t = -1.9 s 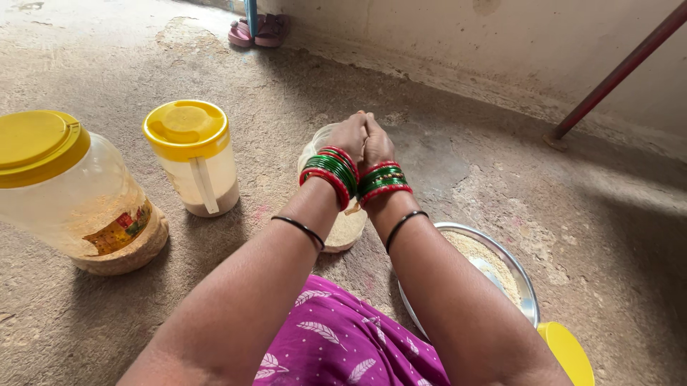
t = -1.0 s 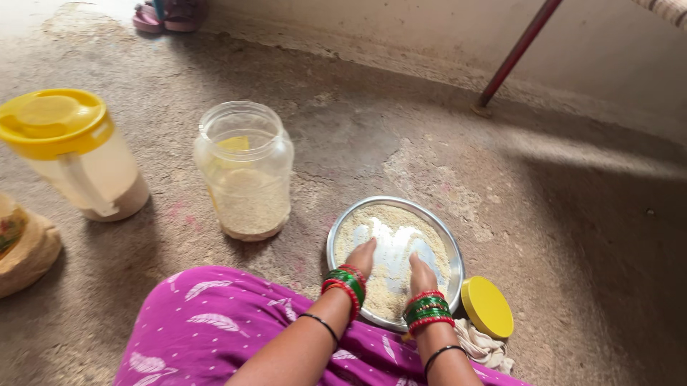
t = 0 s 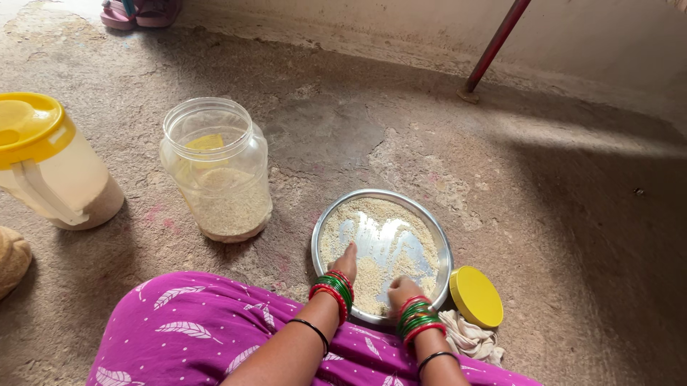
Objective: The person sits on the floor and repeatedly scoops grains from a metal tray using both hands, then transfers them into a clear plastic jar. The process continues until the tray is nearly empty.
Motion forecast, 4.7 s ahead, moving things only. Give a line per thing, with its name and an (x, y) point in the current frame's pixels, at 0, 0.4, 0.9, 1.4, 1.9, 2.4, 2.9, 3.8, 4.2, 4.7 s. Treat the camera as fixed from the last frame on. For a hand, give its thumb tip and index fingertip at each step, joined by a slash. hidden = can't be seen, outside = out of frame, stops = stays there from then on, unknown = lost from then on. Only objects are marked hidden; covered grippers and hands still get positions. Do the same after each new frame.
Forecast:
pale rice grains: (372, 277) (370, 273) (368, 265) (384, 270) (352, 220) (267, 154) (194, 98) (216, 109) (371, 223) (371, 223)
left hand: (354, 242)/(347, 263) (363, 241)/(367, 254) (360, 231)/(360, 249) (375, 245)/(389, 259) (348, 195)/(357, 207) (268, 127)/(281, 141) (191, 71)/(205, 77) (195, 79)/(213, 97) (199, 79)/(215, 96) (197, 64)/(216, 79)
right hand: (392, 286)/(393, 285) (378, 268)/(377, 260) (374, 260)/(376, 250) (392, 261)/(385, 256) (363, 205)/(350, 203) (267, 162)/(266, 144) (214, 88)/(208, 84) (213, 85)/(197, 105) (209, 84)/(198, 111) (240, 79)/(227, 90)

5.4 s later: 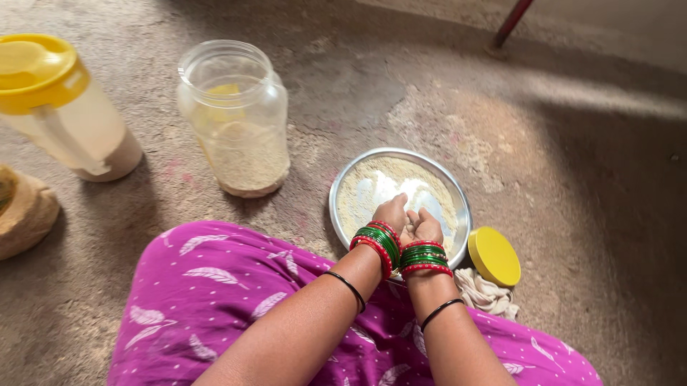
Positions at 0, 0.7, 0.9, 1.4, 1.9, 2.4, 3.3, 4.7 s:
pale rice grains: (395, 188) (393, 217) (395, 219) (395, 231) (390, 227) (389, 219) (403, 216) (339, 222)
left hand: (402, 192)/(410, 202) (377, 182)/(375, 181) (376, 197)/(370, 191) (372, 228)/(373, 214) (377, 236)/(381, 217) (381, 229)/(381, 211) (403, 219)/(402, 211) outside/(283, 22)
right hand: (423, 208)/(408, 209) (444, 217)/(446, 211) (428, 217)/(430, 213) (406, 237)/(414, 224) (386, 235)/(392, 218) (389, 228)/(391, 210) (402, 224)/(392, 223) (275, 13)/(262, 25)

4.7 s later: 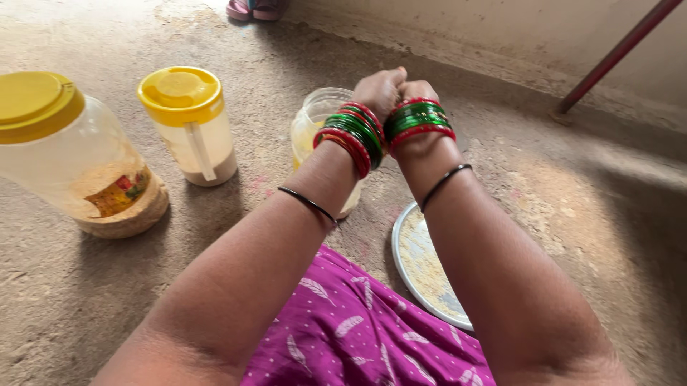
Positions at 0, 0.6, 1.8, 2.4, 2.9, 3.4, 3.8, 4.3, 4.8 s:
pale rice grains: (429, 266) (349, 96) (477, 227) (477, 227) (477, 227) (482, 215) (469, 214) (471, 216) (464, 228)
left hand: (401, 69)/(410, 88) (345, 70)/(352, 84) (361, 86)/(365, 109) (429, 121)/(410, 112) (486, 241)/(474, 245) (473, 227)/(455, 213) (460, 221)/(443, 213) (458, 221)/(442, 215) (449, 212)/(434, 209)
right hand: (404, 80)/(389, 87) (360, 79)/(346, 87) (367, 81)/(351, 87) (431, 113)/(404, 114) (482, 243)/(464, 236) (477, 232)/(471, 226) (464, 217)/(472, 209) (452, 232)/(449, 226) (442, 209)/(440, 200)

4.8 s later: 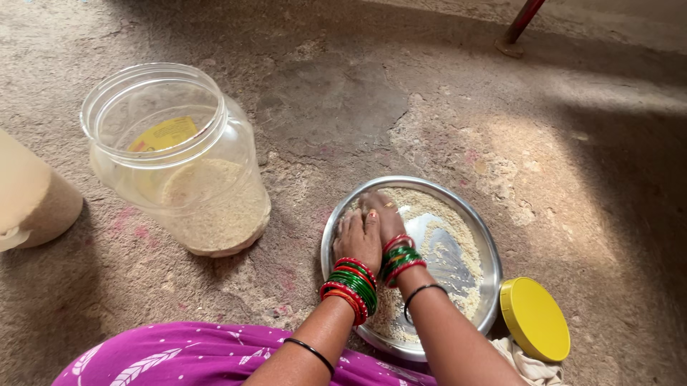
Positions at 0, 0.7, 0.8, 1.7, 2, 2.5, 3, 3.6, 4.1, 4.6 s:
pale rice grains: (386, 247) (388, 255) (387, 252) (377, 259) (386, 258) (392, 278) (389, 273) (397, 277) (408, 282) (361, 242)
left hand: (373, 214)/(357, 209) (367, 211)/(359, 211) (366, 211)/(359, 211) (355, 208)/(355, 214) (365, 215)/(356, 209) (387, 258)/(388, 247) (392, 254)/(393, 256) (388, 259)/(395, 255) (398, 270)/(413, 269) (344, 220)/(360, 222)
right hand: (367, 208)/(364, 194) (419, 217)/(427, 197) (406, 214)/(413, 193) (392, 249)/(378, 236) (411, 231)/(411, 220) (404, 265)/(390, 252) (384, 265)/(380, 262) (404, 263)/(398, 257) (422, 274)/(413, 259) (369, 231)/(362, 205)

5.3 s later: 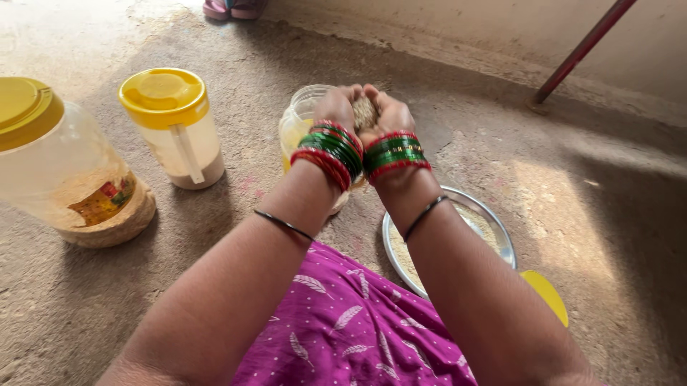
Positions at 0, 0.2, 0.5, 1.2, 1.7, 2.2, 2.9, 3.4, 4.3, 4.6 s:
pale rice grains: (364, 112) (339, 96) (328, 99) (463, 214) (463, 214) (463, 214) (457, 254) (439, 265) (435, 272) (436, 271)
left hand: (355, 87)/(360, 88) (329, 71)/(334, 70) (318, 75)/(324, 76) (328, 77)/(336, 89) (330, 65)/(339, 73) (432, 158)/(438, 166) (452, 229)/(450, 236) (438, 229)/(431, 246) (440, 236)/(422, 257) (443, 236)/(435, 254)
right hand: (370, 89)/(366, 86) (349, 72)/(343, 71) (339, 79)/(334, 78) (345, 88)/(328, 95) (360, 72)/(344, 77) (451, 169)/(439, 161) (483, 252)/(472, 248) (446, 262)/(444, 254) stops

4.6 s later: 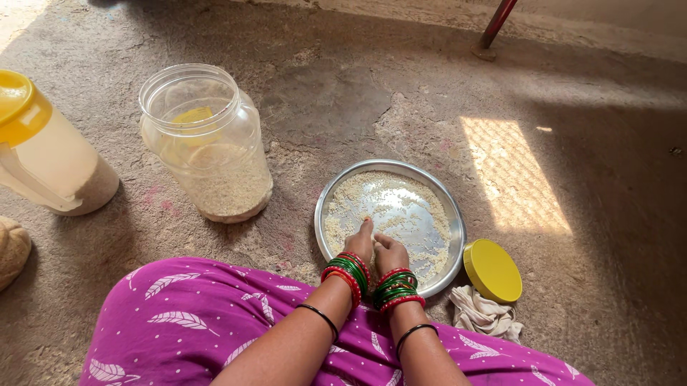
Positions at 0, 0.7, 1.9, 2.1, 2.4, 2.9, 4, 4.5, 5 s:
pale rice grains: (375, 255) (381, 223) (184, 81) (185, 80) (381, 205) (381, 205) (361, 238) (366, 233) (370, 236)
left hand: (369, 219)/(368, 239) (358, 200)/(379, 206) (154, 48)/(179, 61) (152, 47)/(182, 64) (165, 59)/(186, 72) (257, 73)/(263, 74) (353, 213)/(353, 215) (352, 245)/(351, 228) (365, 232)/(366, 230)
right hand: (378, 243)/(376, 237) (395, 216)/(391, 210) (189, 62)/(180, 68) (185, 57)/(171, 64) (189, 65)/(179, 78) (255, 57)/(241, 61) (357, 256)/(376, 231) (370, 247)/(371, 221) (370, 242)/(371, 231)

